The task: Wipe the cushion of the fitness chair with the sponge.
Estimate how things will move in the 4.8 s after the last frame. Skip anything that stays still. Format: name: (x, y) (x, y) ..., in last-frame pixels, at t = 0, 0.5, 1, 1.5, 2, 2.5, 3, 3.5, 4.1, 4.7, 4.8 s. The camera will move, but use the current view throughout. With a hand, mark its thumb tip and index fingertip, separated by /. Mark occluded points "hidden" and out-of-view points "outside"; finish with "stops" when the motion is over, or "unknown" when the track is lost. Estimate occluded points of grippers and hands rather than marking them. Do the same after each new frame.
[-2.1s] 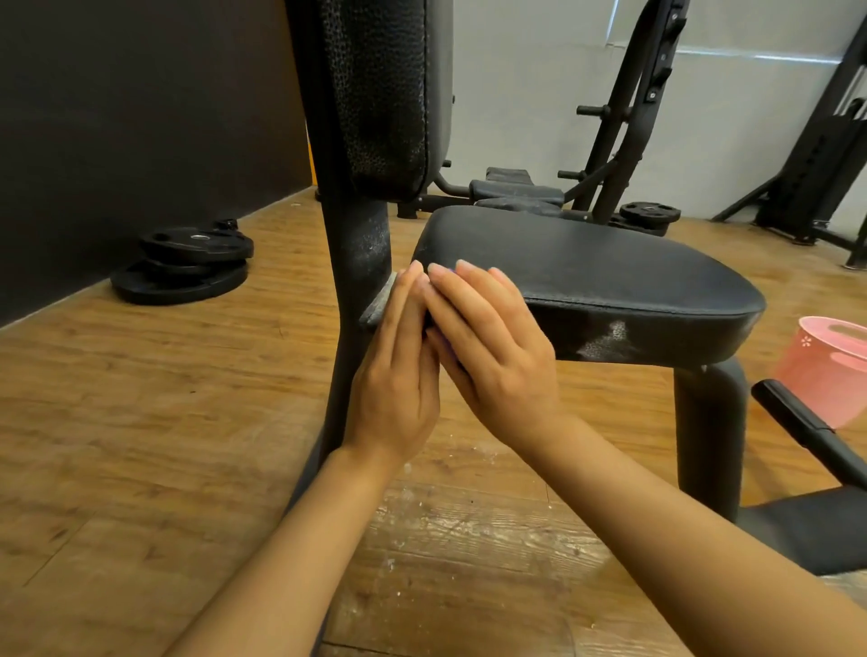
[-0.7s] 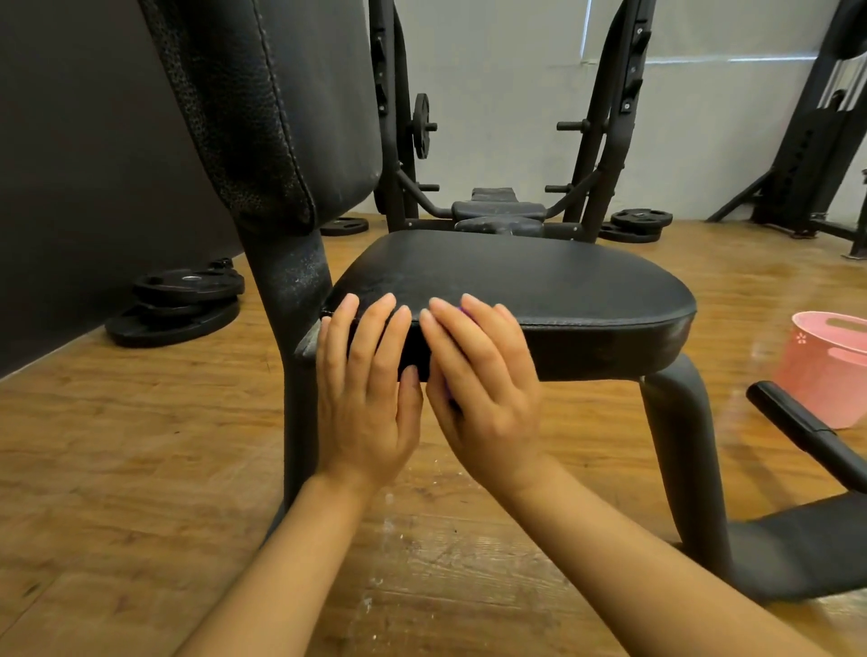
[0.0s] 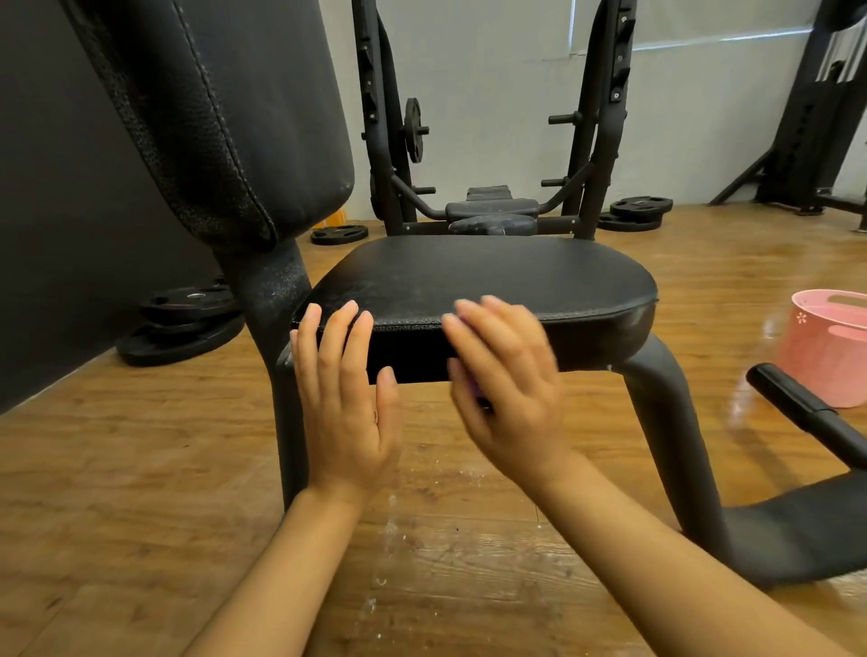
purple sponge: (480, 390) (618, 336) (523, 331) (658, 306) (615, 342) (643, 326) (568, 346) (579, 303) outside outside outside
left hand: (383, 356)/(364, 310) (442, 355)/(429, 303) (443, 353)/(426, 304) (470, 349)/(451, 300) (504, 339)/(473, 300) (500, 338)/(470, 300) (505, 342)/(474, 298) (508, 330)/(476, 307) outside outside outside
right hand: (458, 348)/(454, 305) (600, 331)/(618, 287) (526, 356)/(524, 315) (649, 303)/(670, 264) (602, 347)/(620, 299) (618, 337)/(649, 293) (550, 341)/(554, 305) (566, 306)/(557, 291) outside outside outside

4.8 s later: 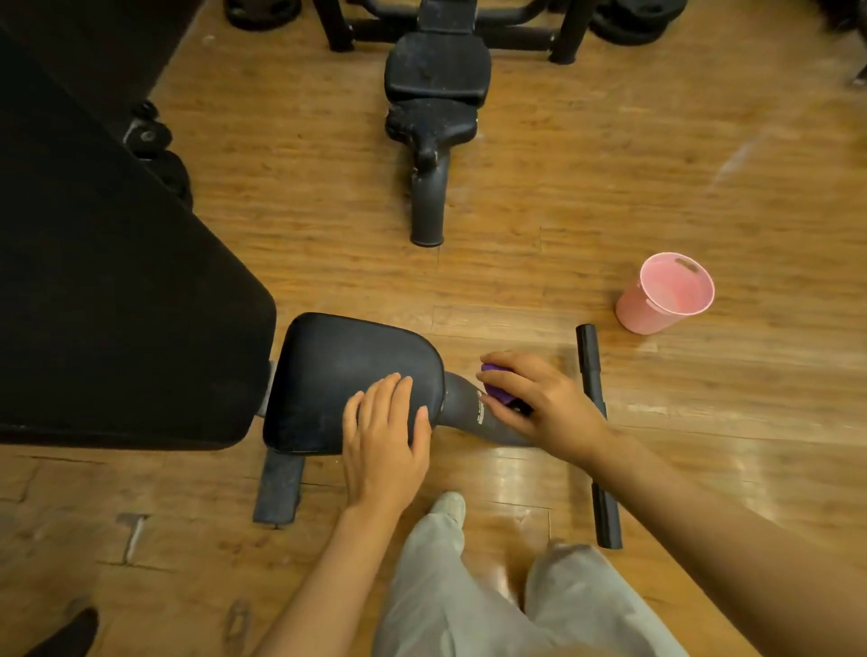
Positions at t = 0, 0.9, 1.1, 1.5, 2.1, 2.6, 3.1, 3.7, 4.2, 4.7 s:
purple sponge: (500, 383) (512, 399) (480, 402) (446, 404) (440, 380) (439, 403) (440, 379) (430, 347) (423, 337) (445, 373)
left hand: (416, 406)/(402, 381) (471, 442)/(446, 431) (463, 440)/(440, 431) (433, 435)/(413, 427) (420, 431)/(401, 427) (422, 427)/(402, 427) (431, 410)/(413, 406) (431, 396)/(418, 389) stops
right hand: (487, 395)/(481, 374) (507, 411)/(495, 400) (477, 412)/(466, 400) (443, 412)/(434, 402) (438, 381)/(434, 375) (432, 397)/(431, 405) (436, 382)/(432, 375) (432, 352)/(421, 334) (425, 344)/(413, 326) (443, 383)/(436, 368)

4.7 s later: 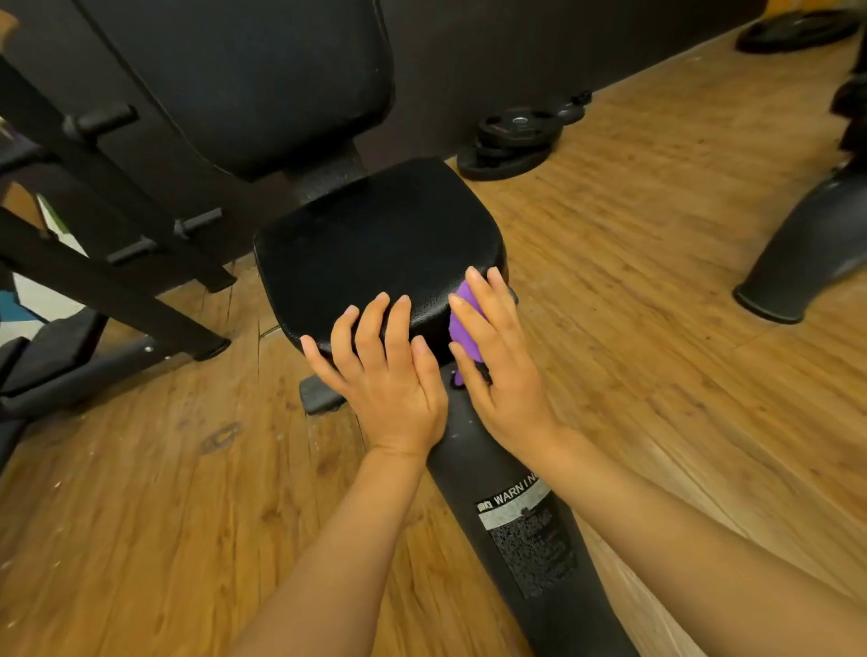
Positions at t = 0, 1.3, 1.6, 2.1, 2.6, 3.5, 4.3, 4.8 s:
purple sponge: (467, 322) outside hidden outside outside outside outside (512, 234)
left hand: (409, 331)/(399, 297) outside unknown

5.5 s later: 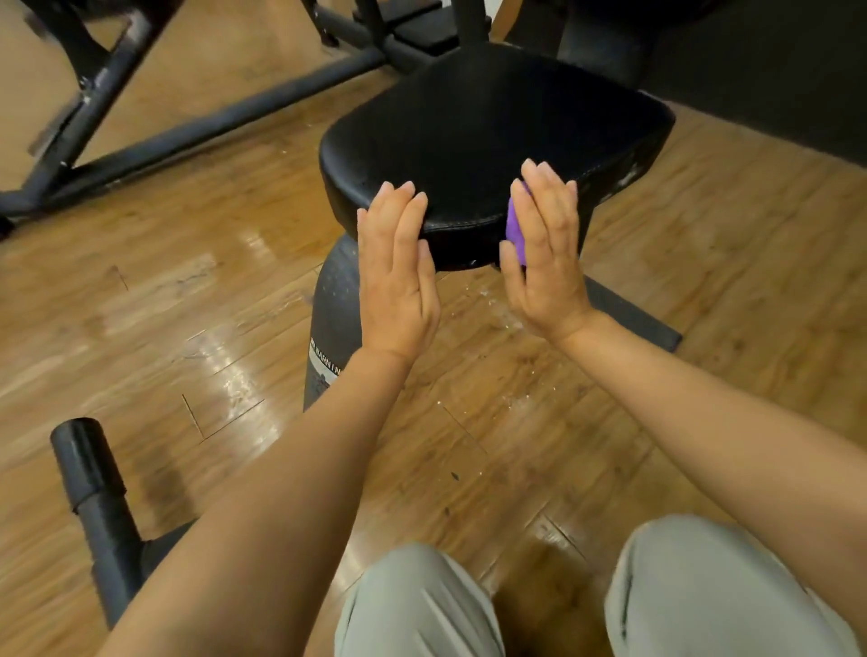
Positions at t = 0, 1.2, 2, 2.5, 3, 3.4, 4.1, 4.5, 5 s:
purple sponge: (518, 228) (551, 228) (581, 222) (625, 186) (584, 216) (653, 152) (638, 157) (632, 166) (546, 227)
left hand: (413, 238)/(415, 197) (458, 234)/(440, 193) (501, 211)/(486, 184) (500, 212)/(483, 183) (497, 212)/(481, 189) (496, 213)/(477, 189) (499, 213)/(477, 188) (506, 215)/(479, 187) (504, 227)/(487, 187)
right hand: (512, 227)/(522, 178) (537, 219)/(552, 176) (546, 205)/(572, 156) (602, 179)/(634, 131) (557, 191)/(573, 149) (656, 138)/(678, 92) (631, 150)/(659, 102) (620, 154)/(634, 112) (522, 218)/(533, 171)

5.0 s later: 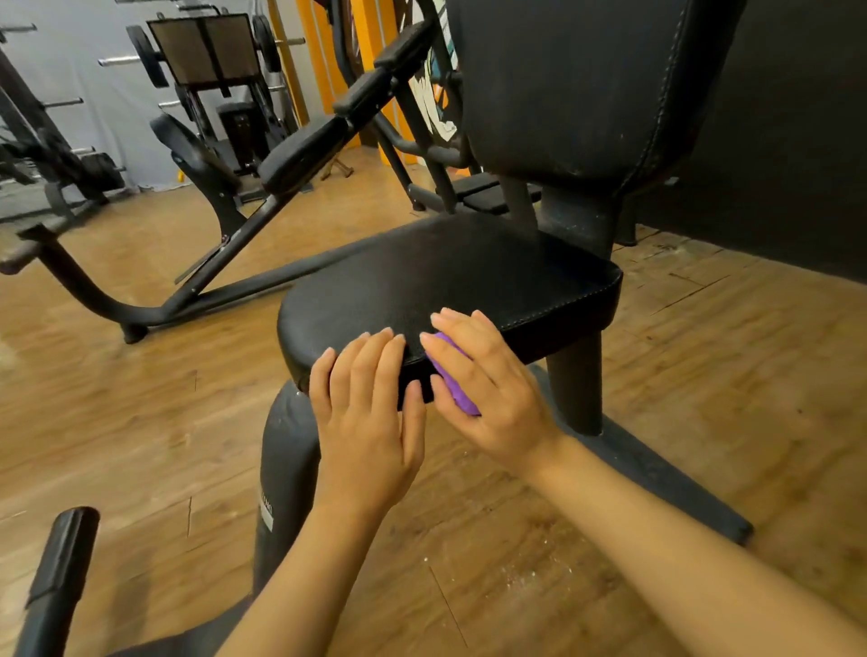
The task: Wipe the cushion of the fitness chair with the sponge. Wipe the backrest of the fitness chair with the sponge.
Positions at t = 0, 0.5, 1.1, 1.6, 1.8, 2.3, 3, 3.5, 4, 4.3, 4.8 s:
purple sponge: (455, 379) (455, 334) hidden hidden hidden hidden hidden hidden hidden hidden hidden
left hand: (409, 376)/(396, 336) (388, 319)/(388, 315) unknown
right hand: (435, 367)/(432, 325) (433, 327)/(418, 299) unknown

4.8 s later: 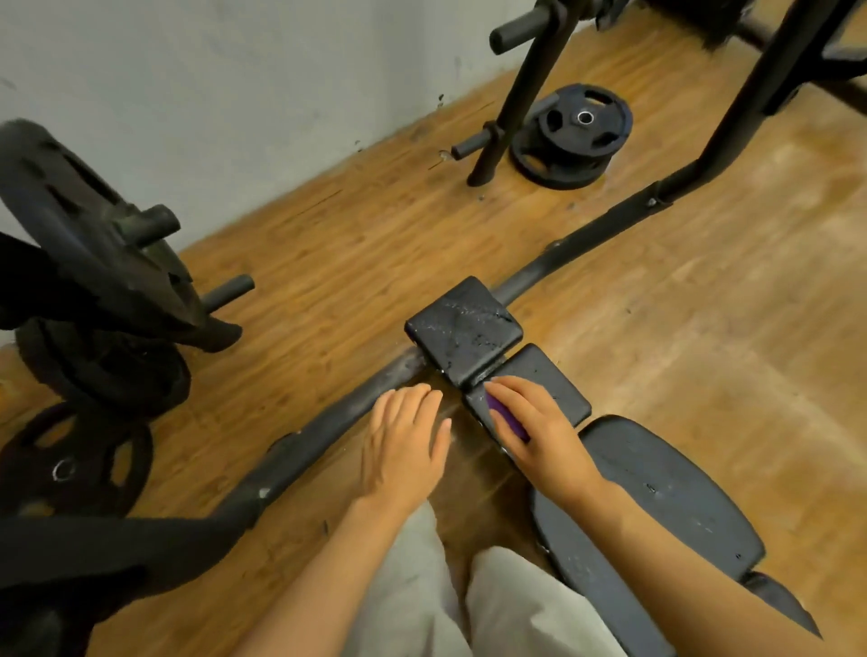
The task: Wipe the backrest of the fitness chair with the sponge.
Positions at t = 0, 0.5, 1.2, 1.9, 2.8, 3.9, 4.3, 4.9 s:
purple sponge: (507, 415) (445, 319) (415, 313) (436, 290) hidden (459, 287) (454, 294) (419, 333)
left hand: (444, 418)/(434, 395) (412, 330)/(406, 316) (408, 337)/(405, 322) (411, 333)/(406, 321) (413, 334)/(407, 322) (417, 335)/(419, 317) (416, 334)/(414, 316) (410, 336)/(413, 315)
right hand: (488, 413)/(485, 385) (436, 311)/(432, 297) (407, 320)/(410, 303) (425, 296)/(435, 291) (407, 303)/(413, 310) (454, 290)/(467, 280) (451, 297)/(457, 287) (419, 342)/(421, 324)

